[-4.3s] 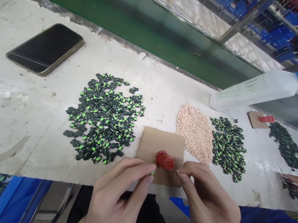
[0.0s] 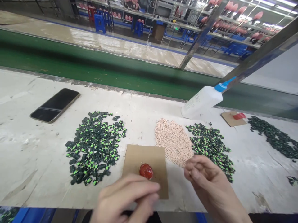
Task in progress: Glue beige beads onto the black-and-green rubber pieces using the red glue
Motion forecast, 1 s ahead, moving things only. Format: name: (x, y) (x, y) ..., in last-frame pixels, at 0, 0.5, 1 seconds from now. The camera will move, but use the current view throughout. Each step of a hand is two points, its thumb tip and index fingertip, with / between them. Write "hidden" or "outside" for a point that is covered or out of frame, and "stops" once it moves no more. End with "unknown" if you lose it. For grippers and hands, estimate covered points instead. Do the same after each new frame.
right hand: (189, 168)/(187, 165) (174, 188)/(176, 183) (164, 201)/(162, 207)

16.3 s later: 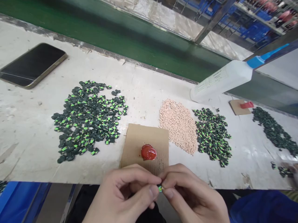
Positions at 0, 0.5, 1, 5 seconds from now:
right hand: (162, 183)/(160, 194) (159, 189)/(167, 179) (202, 154)/(203, 156) (161, 170)/(159, 178)

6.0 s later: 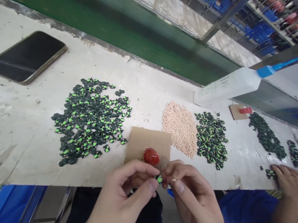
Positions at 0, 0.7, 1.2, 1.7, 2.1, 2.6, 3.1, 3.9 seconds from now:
black-and-green rubber piece: (159, 179) (166, 192) (169, 195) (191, 173) hidden hidden hidden hidden
beige bead: (174, 180) (168, 192) hidden hidden hidden hidden hidden hidden
left hand: (159, 180)/(160, 177) (169, 192)/(171, 192) (178, 197)/(164, 195) (145, 173)/(153, 162) (103, 146)/(119, 139) (93, 139)/(115, 137) (114, 152)/(120, 148) (161, 176)/(173, 186)
right hand: (174, 180)/(173, 184) (167, 187)/(167, 200) (160, 197)/(176, 190) (189, 173)/(188, 171) (213, 140)/(205, 136) (178, 130)/(176, 130) (188, 132)/(176, 130) (216, 168)/(207, 158)

